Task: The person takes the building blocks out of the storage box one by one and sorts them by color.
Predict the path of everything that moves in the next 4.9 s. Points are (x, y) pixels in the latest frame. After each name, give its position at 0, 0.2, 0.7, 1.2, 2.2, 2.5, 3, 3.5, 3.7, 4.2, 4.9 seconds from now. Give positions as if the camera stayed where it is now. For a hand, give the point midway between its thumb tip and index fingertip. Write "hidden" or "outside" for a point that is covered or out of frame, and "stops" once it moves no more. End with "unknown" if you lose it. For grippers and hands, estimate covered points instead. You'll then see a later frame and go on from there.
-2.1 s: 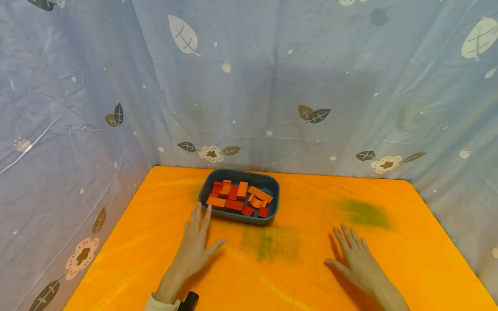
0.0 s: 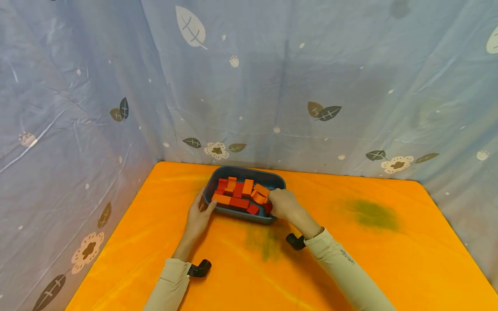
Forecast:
small red cube: (268, 207) (268, 205) (288, 189) (297, 192) stops
small red cube: (253, 209) (253, 209) (253, 209) (253, 209) (253, 209) (253, 209) (251, 210) (253, 211) (256, 208) (279, 190) (323, 196)
right hand: (273, 213) (268, 207) (286, 191) (298, 192) unknown

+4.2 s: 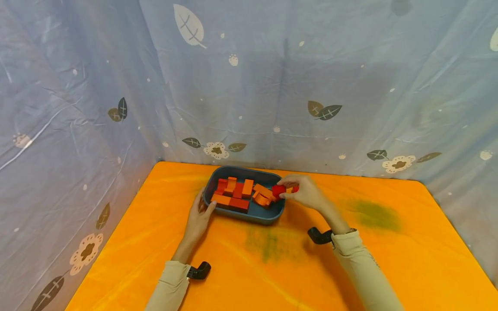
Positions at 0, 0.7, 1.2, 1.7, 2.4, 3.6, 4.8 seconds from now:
small red cube: (279, 191) (324, 196) stops
thick red rectangular block: (239, 204) (239, 204) (239, 204) (239, 204) (240, 203) (327, 185) (347, 201)
right hand: (280, 192) (329, 197) (323, 194) (283, 187) (242, 207) (334, 184) (309, 187)

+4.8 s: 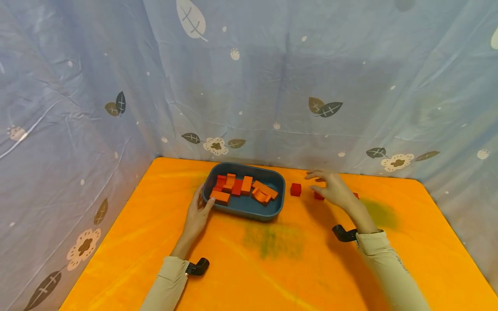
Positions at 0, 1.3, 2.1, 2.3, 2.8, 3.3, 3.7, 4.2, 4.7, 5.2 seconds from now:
flat red rectangular block: (237, 187) hidden (236, 185) (237, 188) (238, 198) (238, 200) (236, 198) (255, 189) (328, 178) (377, 200)
right hand: (309, 184) (234, 197) (237, 185) (236, 190) (240, 195) (238, 198) (237, 198) (261, 188) (337, 177) (388, 199)

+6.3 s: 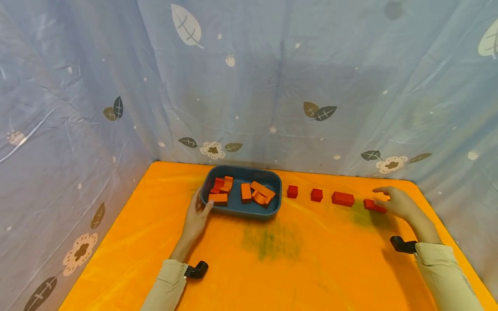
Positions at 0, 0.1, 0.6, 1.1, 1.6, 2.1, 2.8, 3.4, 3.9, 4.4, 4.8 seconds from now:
red arch block: (218, 186) (218, 186) (218, 186) (217, 186) (216, 190) (225, 178) (301, 173) (402, 200) (404, 206) (407, 213) (407, 213)
right hand: (375, 198) (364, 192) (269, 176) (221, 181) (222, 187) (227, 179) (309, 172) (411, 203) unknown

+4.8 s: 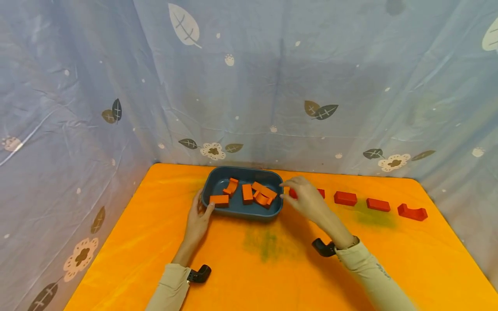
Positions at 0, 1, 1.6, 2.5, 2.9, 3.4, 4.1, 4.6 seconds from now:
orange arch block: (262, 199) (261, 196) (285, 187) (294, 215) stops
long flat orange block: (265, 190) (265, 190) (265, 190) (265, 190) (265, 190) (258, 188) (269, 186) (327, 202)
right hand: (284, 192) (266, 199) (292, 185) (302, 218) (289, 193) (267, 197) (276, 184) (339, 199)

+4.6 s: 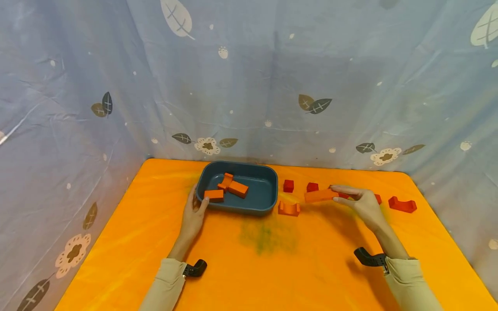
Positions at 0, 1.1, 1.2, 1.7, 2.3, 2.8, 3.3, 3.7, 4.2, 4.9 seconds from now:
long flat orange block: (321, 196) (325, 213) stops
orange rectangular block: (237, 189) (237, 189) (237, 189) (237, 189) (247, 189) (288, 184) (366, 214) (371, 219) stops
right hand: (333, 193) (266, 187) (254, 188) (242, 188) (249, 188) (297, 183) (375, 213) (380, 223) (378, 222) (289, 188)

